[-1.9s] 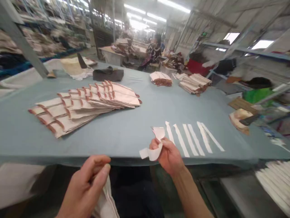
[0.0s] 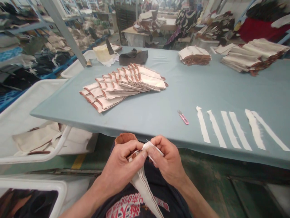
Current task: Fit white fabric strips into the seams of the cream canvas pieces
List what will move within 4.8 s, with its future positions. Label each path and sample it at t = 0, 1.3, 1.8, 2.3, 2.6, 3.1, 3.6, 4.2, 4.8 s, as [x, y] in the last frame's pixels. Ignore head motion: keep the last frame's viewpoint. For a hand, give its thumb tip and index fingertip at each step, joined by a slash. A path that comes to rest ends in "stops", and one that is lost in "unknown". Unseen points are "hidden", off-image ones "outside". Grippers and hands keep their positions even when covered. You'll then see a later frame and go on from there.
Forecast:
white fabric strip: [151, 150] [152, 154] [147, 155] [147, 157] [149, 157] [149, 154] [145, 162] [137, 178] [156, 163]
cream canvas piece with brown lining: [140, 176] [132, 182] [129, 182] [127, 180] [130, 182] [132, 181] [131, 169] [123, 172] [136, 163]
left hand: [146, 151]/[147, 160] [140, 156]/[137, 166] [140, 157]/[132, 164] [136, 157]/[131, 160] [135, 159]/[133, 162] [133, 158]/[133, 163] [125, 144]/[127, 155] [116, 175]/[112, 187] [135, 147]/[139, 157]
right hand: [146, 146]/[149, 152] [144, 152]/[149, 156] [141, 154]/[148, 159] [136, 153]/[146, 157] [142, 155]/[148, 160] [142, 151]/[147, 157] [142, 158]/[145, 164] [134, 175]/[137, 182] [146, 159]/[155, 169]

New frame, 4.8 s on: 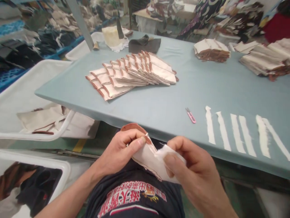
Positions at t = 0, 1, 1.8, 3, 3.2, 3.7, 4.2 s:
white fabric strip: [169, 157] [152, 142] [153, 140] [146, 143] [144, 142] [140, 149] hidden
cream canvas piece with brown lining: [145, 154] [135, 151] [140, 151] [143, 160] [142, 158] [135, 161] [142, 158]
left hand: [145, 138]/[147, 148] [137, 136]/[138, 149] [144, 139]/[145, 142] [139, 143]/[143, 149] [138, 143]/[142, 147] [141, 142]/[134, 150] [141, 133]/[138, 142]
right hand: [160, 152]/[166, 163] [142, 139]/[147, 147] [146, 136]/[150, 142] [147, 136]/[150, 144] [148, 135]/[151, 144] [140, 139]/[142, 149] unknown

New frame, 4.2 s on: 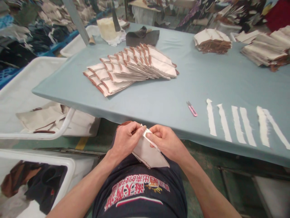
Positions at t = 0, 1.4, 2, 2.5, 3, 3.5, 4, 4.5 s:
white fabric strip: hidden [163, 167] [155, 161] [160, 166] [157, 163] [149, 172] [149, 171] [150, 170]
cream canvas piece with brown lining: [146, 151] [144, 154] [142, 151] [144, 153] [143, 155] [138, 160] [139, 159] [142, 154]
left hand: [144, 127]/[140, 136] [150, 133]/[145, 143] [150, 143]/[137, 148] [155, 145]/[138, 150] [156, 136]/[154, 144] [148, 144]/[140, 146] [142, 138]/[148, 142] [139, 145]/[154, 142]

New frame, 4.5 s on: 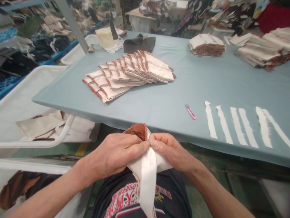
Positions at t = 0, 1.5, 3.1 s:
white fabric strip: [148, 179] [145, 195] [156, 202]
left hand: [137, 152]/[152, 149] [150, 163]/[135, 171] outside
right hand: [148, 141]/[152, 152] [159, 167]/[156, 178] [160, 187]/[164, 177]

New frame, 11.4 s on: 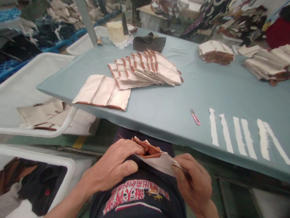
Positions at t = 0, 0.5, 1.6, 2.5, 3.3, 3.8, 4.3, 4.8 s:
cream canvas piece with brown lining: [154, 157] [150, 159] [162, 166] [156, 170] [151, 163] [152, 163] [155, 163] [155, 163]
left hand: [145, 160]/[148, 158] [146, 156]/[143, 167] [155, 153]/[154, 167] [151, 160]/[148, 165] [149, 153]/[147, 160] [150, 156]/[149, 161] [152, 150]/[152, 159] [145, 148]/[145, 140]
right hand: [173, 164]/[170, 166] [159, 165]/[156, 168] [161, 162]/[164, 165] [150, 162]/[157, 165] [156, 156]/[155, 165] [159, 160]/[158, 169] [161, 158]/[160, 166] [157, 151]/[157, 158]

